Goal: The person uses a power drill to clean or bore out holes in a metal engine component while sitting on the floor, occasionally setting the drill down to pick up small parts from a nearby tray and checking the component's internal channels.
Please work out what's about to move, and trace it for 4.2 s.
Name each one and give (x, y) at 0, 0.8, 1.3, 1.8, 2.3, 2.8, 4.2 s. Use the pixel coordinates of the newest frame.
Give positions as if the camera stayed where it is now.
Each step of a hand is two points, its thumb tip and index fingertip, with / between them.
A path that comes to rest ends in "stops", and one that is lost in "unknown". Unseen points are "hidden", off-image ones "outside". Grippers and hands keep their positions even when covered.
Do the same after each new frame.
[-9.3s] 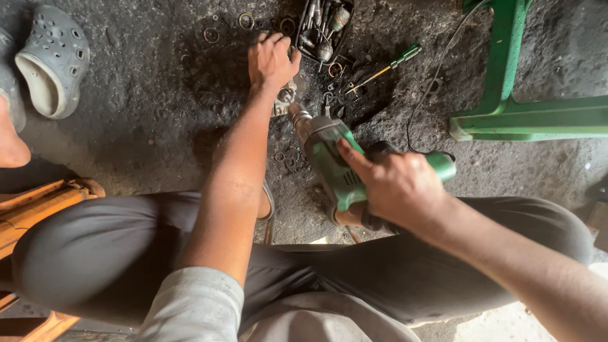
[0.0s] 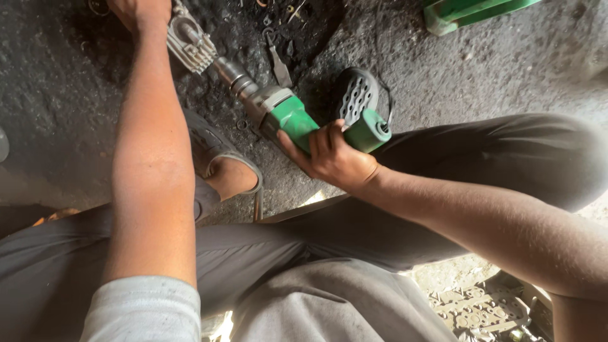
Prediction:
green power drill: (299, 123) (297, 132) (282, 147) (267, 121) (296, 136) (291, 137) (284, 32)
right hand: (313, 153)/(281, 133) (322, 157)/(285, 146) (321, 171)/(283, 138) (310, 160)/(276, 68) (319, 157)/(300, 128) (323, 154)/(293, 119) (348, 56)/(310, 6)

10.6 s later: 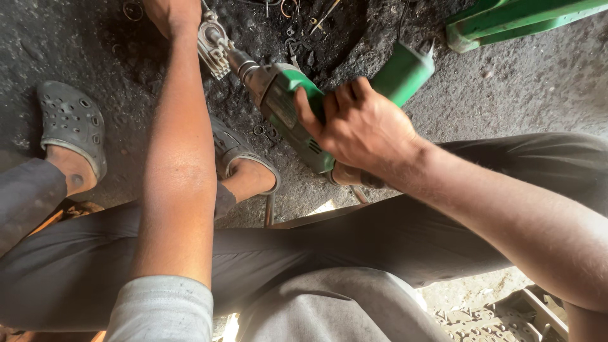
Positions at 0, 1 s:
green power drill: (304, 114) (302, 132)
right hand: (341, 143)/(305, 86) (322, 157)/(297, 127)

